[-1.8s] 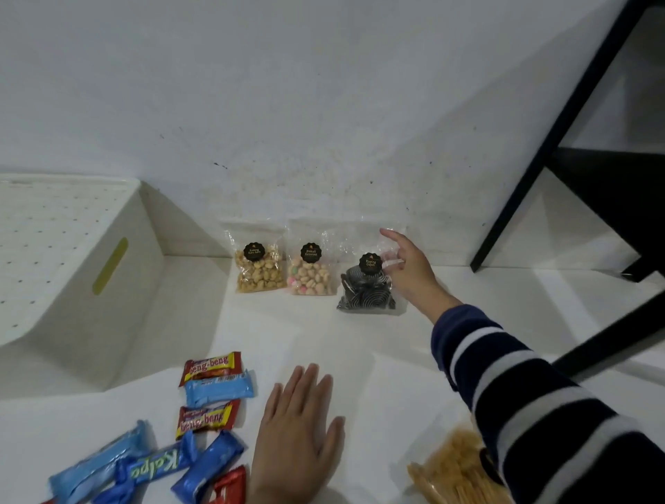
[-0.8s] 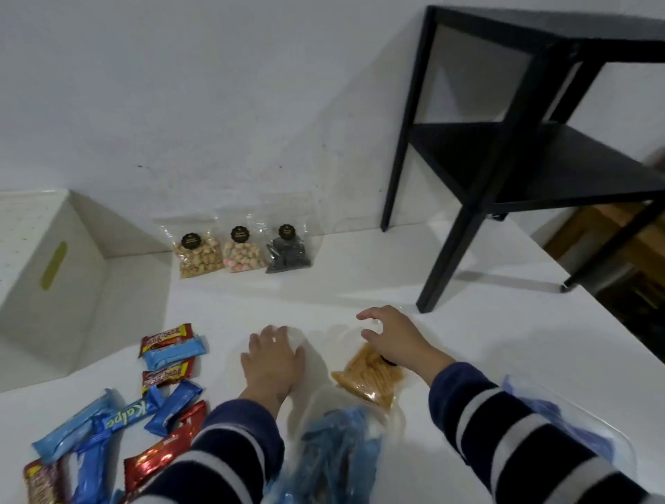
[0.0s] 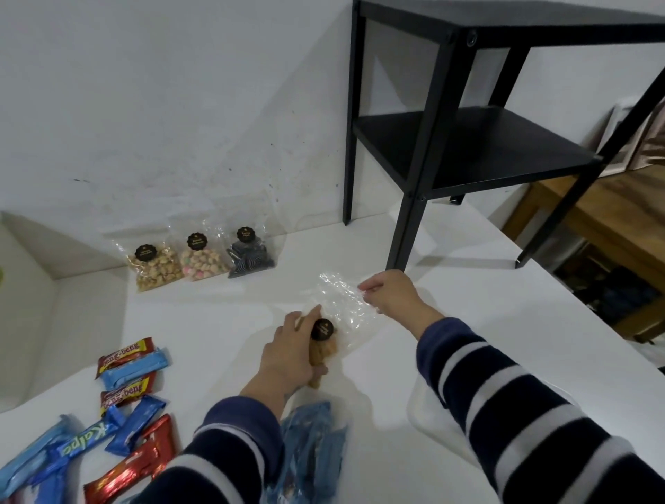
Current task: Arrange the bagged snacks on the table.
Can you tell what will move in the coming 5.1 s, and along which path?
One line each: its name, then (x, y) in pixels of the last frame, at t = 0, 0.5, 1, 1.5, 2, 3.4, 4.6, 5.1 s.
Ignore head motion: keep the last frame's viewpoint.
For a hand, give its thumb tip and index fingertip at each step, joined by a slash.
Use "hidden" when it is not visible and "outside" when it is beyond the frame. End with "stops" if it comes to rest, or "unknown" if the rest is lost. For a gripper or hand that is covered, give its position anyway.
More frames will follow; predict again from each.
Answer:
bag of orange snack sticks: (327, 333) (307, 330) (297, 330) (288, 333) (282, 341) (245, 369) (291, 300) (299, 241)
left hand: (327, 368)/(317, 304) (304, 361)/(293, 301) (298, 357)/(285, 300) (290, 361)/(271, 306) (285, 365)/(262, 312) (220, 308)/(227, 311) (270, 364)/(231, 327) (276, 369)/(237, 325)
right hand: (370, 294)/(359, 290) (348, 290)/(338, 290) (315, 285)/(327, 292) (287, 282)/(296, 291) (274, 277)/(273, 283) (242, 315)/(241, 312) (297, 288)/(278, 251) (307, 225)/(295, 199)

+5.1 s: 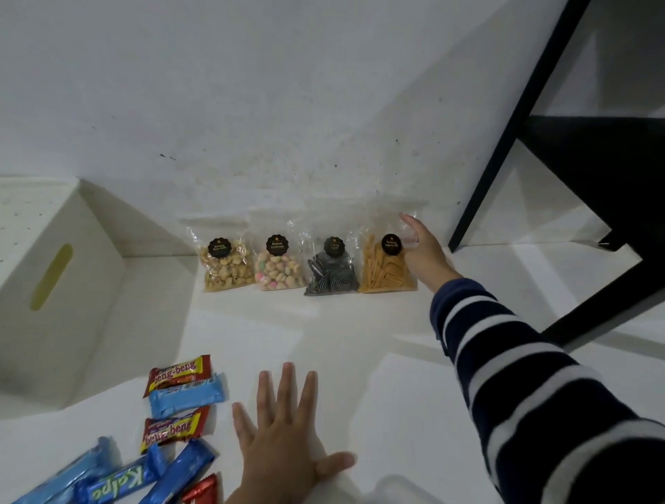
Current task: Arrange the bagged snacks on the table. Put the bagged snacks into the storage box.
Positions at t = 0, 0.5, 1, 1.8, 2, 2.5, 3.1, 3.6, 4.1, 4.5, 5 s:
white perforated box lid: (23, 213) (23, 213) (23, 213) (23, 213) (23, 213) (63, 270) outside outside outside (2, 468) outside
left hand: (358, 457)/(310, 368) (340, 452)/(309, 371) (178, 477)/(198, 415) outside outside outside outside outside outside outside outside
right hand: (412, 250)/(402, 213) (396, 294)/(375, 270) (248, 493)/(264, 415) outside outside outside outside outside outside outside outside

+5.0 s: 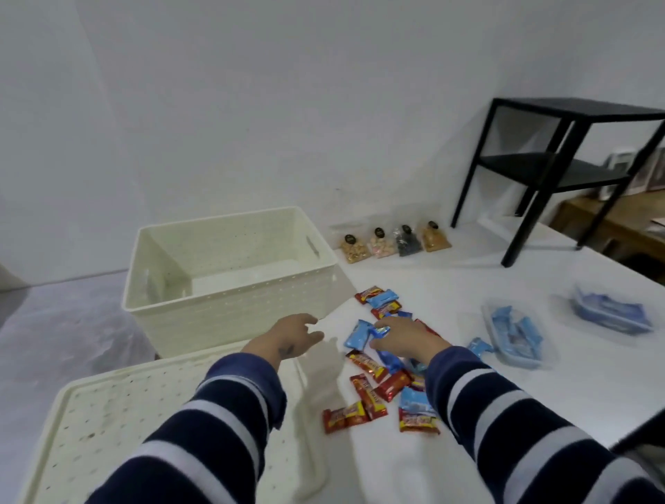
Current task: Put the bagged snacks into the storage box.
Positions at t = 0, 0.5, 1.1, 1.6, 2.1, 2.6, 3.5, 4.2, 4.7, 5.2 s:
bag of tan nuts: (353, 247) (353, 247) (356, 246) (352, 214) (268, 218) (190, 272) stops
bag of pastel snacks: (380, 242) (380, 242) (378, 246) (384, 210) (317, 205) (235, 262) (221, 271) stops
left hand: (324, 331)/(314, 318) (370, 260)/(359, 254) (352, 251)/(340, 234) (345, 219)/(337, 197) (255, 227)/(246, 198) (168, 279)/(168, 252) (272, 236)/(271, 229) (408, 235)/(410, 233) (410, 240)/(403, 228) (408, 241)/(401, 225)
right hand: (371, 340)/(375, 325) (403, 259)/(400, 251) (393, 240)/(383, 226) (403, 204)/(393, 186) (339, 192)/(323, 175) (249, 251)/(242, 235) (295, 226)/(290, 218) (446, 232)/(440, 231) (440, 232)/(435, 224) (442, 228)/(442, 215)

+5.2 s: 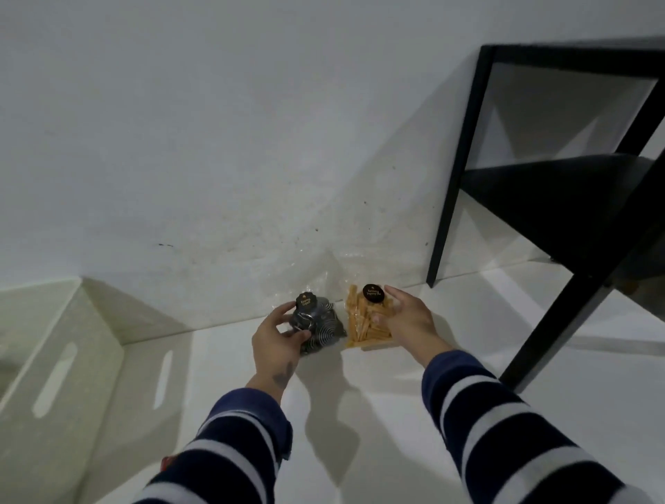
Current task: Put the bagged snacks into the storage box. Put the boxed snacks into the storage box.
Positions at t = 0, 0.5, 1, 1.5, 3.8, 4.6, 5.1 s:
bag of orange snack sticks: (370, 312) (195, 260) outside (53, 363) hidden hidden hidden
bag of dark cookies: (315, 321) (118, 273) outside (24, 373) hidden (10, 360) (10, 360)
left hand: (305, 337)/(297, 305) (82, 299)/(54, 239) outside outside outside outside outside
right hand: (370, 318)/(382, 284) (169, 274)/(205, 217) outside (19, 359)/(33, 351) outside outside outside

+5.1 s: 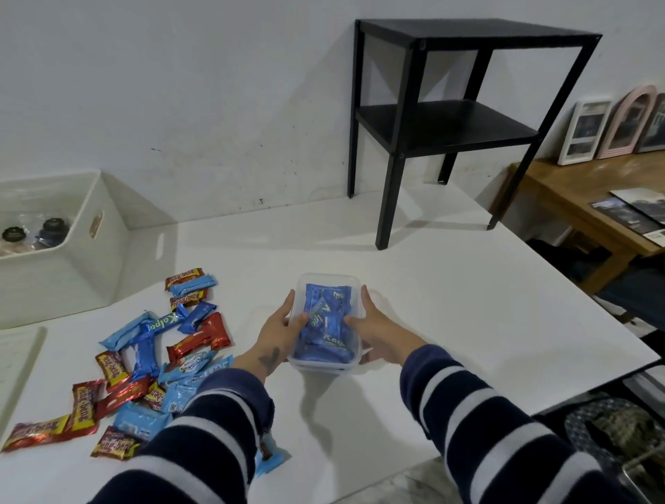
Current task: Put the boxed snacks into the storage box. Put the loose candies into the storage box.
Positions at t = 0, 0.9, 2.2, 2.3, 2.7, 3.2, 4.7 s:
clear tub of light blue snacks: (322, 358) (36, 225) (46, 268) (49, 269) (56, 266) hidden hidden
clear tub of dark blue snacks: (325, 322) (36, 179) (57, 257) (60, 258) (69, 255) (43, 242) (43, 242)
handful of red candy bars: (91, 405) (91, 405) (91, 405) (91, 405) (91, 405) (91, 405) (112, 362)
handful of light blue and red candy bars: (182, 376) (182, 376) (182, 376) (182, 376) (182, 376) (182, 376) (190, 343)
left hand: (306, 312)/(292, 290) outside (14, 264)/(5, 238) (20, 263)/(8, 239) (29, 260)/(21, 233) (28, 219)/(46, 212) (138, 392)/(138, 340)
right hand: (342, 312)/(363, 284) (37, 165)/(70, 133) (54, 224)/(77, 199) (51, 226)/(74, 198) (53, 229)/(74, 200) (81, 238)/(108, 232) (172, 384)/(175, 336)

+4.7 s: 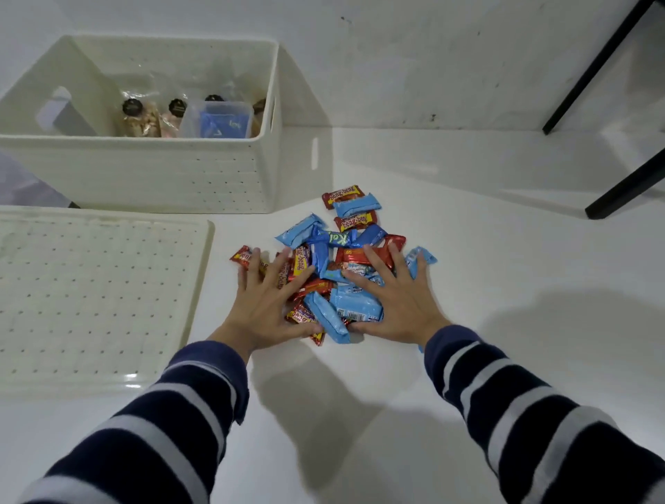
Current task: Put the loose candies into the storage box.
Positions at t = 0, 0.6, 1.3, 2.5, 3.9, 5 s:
handful of red candy bars: (286, 281) (294, 266) (252, 243) (95, 114) (69, 127) hidden
handful of light blue and red candy bars: (366, 283) (363, 269) (401, 228) (124, 104) (121, 127) hidden
bunch of blue candy bars: (317, 238) (317, 238) (317, 238) (317, 238) (317, 238) (316, 281)
bunch of red and blue candy bars: (354, 209) (354, 209) (354, 209) (354, 209) (354, 209) (378, 256)
left hand: (321, 325)/(311, 264) (308, 286)/(303, 270) (263, 243)/(253, 224) (105, 107)/(105, 125) (335, 133)/(343, 129) (348, 327)/(326, 271)
right hand: (348, 323)/(347, 269) (375, 296)/(368, 269) (381, 222)/(387, 225) (120, 103)/(145, 116) (346, 160)/(355, 159) (342, 278)/(353, 241)

